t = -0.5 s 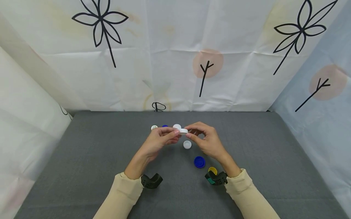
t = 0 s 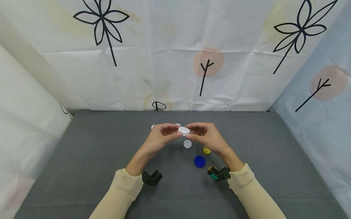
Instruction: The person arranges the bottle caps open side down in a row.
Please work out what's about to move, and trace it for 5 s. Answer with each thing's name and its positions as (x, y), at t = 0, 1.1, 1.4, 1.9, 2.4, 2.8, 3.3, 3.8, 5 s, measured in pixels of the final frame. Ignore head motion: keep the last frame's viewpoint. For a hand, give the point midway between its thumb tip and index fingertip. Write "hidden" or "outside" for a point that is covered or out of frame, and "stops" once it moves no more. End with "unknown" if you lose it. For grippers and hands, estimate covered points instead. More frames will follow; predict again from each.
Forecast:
large plain white bottle cap: (184, 131) (191, 125) stops
left hand: (181, 131) (189, 128) (189, 128) (188, 129) (184, 129) (185, 141) (185, 146) (185, 143) (182, 143)
right hand: (186, 133) (190, 128) (190, 128) (189, 129) (191, 131) (190, 142) (188, 146) (187, 144) (185, 142)

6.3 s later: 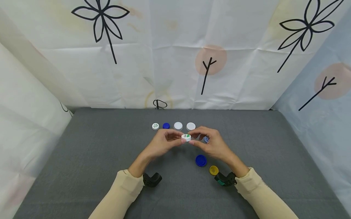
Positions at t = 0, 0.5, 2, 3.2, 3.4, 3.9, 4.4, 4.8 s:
white bottle cap with green logo: (186, 137) (191, 135) (203, 126) stops
light blue bottle cap with logo: (206, 139) (206, 139) (206, 139) (206, 139) (206, 139) (208, 139) (206, 134) (195, 138)
left hand: (185, 140) (190, 137) (202, 127) (201, 132) (203, 136) (206, 139) (204, 135) (192, 138)
right hand: (189, 139) (192, 137) (203, 127) (209, 132) (210, 137) (209, 140) (206, 135) (195, 139)

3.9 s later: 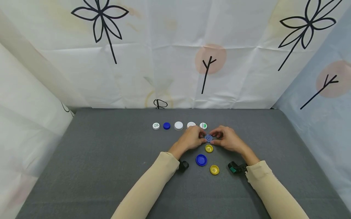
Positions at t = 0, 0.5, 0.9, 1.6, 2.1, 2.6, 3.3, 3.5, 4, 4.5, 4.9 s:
light blue bottle cap with logo: (208, 138) (206, 133) (195, 137) (184, 137) (183, 136) (183, 134) (183, 137) (184, 136) (190, 136) (203, 130) (209, 129)
left hand: (207, 139) (204, 134) (192, 138) (180, 138) (179, 136) (179, 135) (181, 137) (182, 138) (189, 138) (201, 132) (208, 131)
right hand: (210, 139) (207, 135) (195, 139) (184, 139) (182, 138) (185, 137) (185, 139) (185, 139) (191, 138) (203, 132) (209, 131)

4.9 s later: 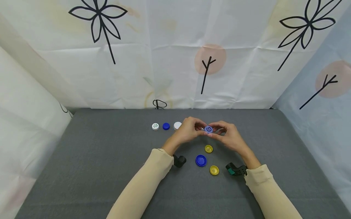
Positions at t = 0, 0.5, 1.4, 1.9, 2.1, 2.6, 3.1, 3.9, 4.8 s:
large dark blue bottle cap: (201, 161) (201, 161) (201, 161) (201, 161) (201, 161) (201, 161) (200, 158) (186, 144) (182, 140)
left hand: (207, 131) (198, 132) (181, 147) (187, 152) (191, 155) (195, 161) (196, 160) (182, 144) (178, 141)
right hand: (208, 131) (211, 129) (214, 128) (210, 136) (204, 149) (201, 163) (198, 161) (185, 147) (183, 139)

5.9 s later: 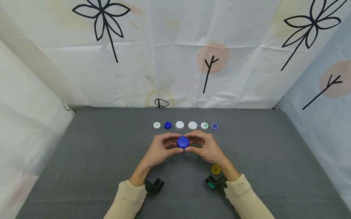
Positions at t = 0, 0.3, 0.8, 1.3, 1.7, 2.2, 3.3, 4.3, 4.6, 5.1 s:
large dark blue bottle cap: (183, 142) (181, 143) (168, 138) (143, 126) stops
small yellow bottle cap: (209, 148) (209, 148) (209, 148) (209, 148) (209, 148) (209, 148) (209, 148) (210, 148) (205, 146) (190, 142)
left hand: (182, 144) (181, 145) (167, 140) (141, 127) (142, 126) (142, 126) (196, 145) (209, 150) (204, 149) (189, 145)
right hand: (184, 144) (183, 144) (186, 145) (191, 146) (196, 147) (204, 145) (213, 148) (211, 150) (206, 149) (190, 145)

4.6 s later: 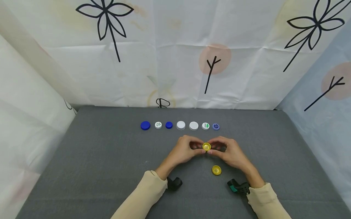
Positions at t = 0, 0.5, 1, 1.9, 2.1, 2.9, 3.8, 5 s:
small yellow bottle cap: (206, 147) (191, 142) (186, 141) (186, 139) (186, 140) (186, 142) (208, 136) (226, 127)
left hand: (205, 149) (190, 145) (183, 142) (184, 141) (184, 141) (185, 144) (178, 143) (182, 149)
right hand: (207, 149) (191, 145) (186, 143) (187, 142) (186, 142) (187, 144) (207, 138) (228, 130)

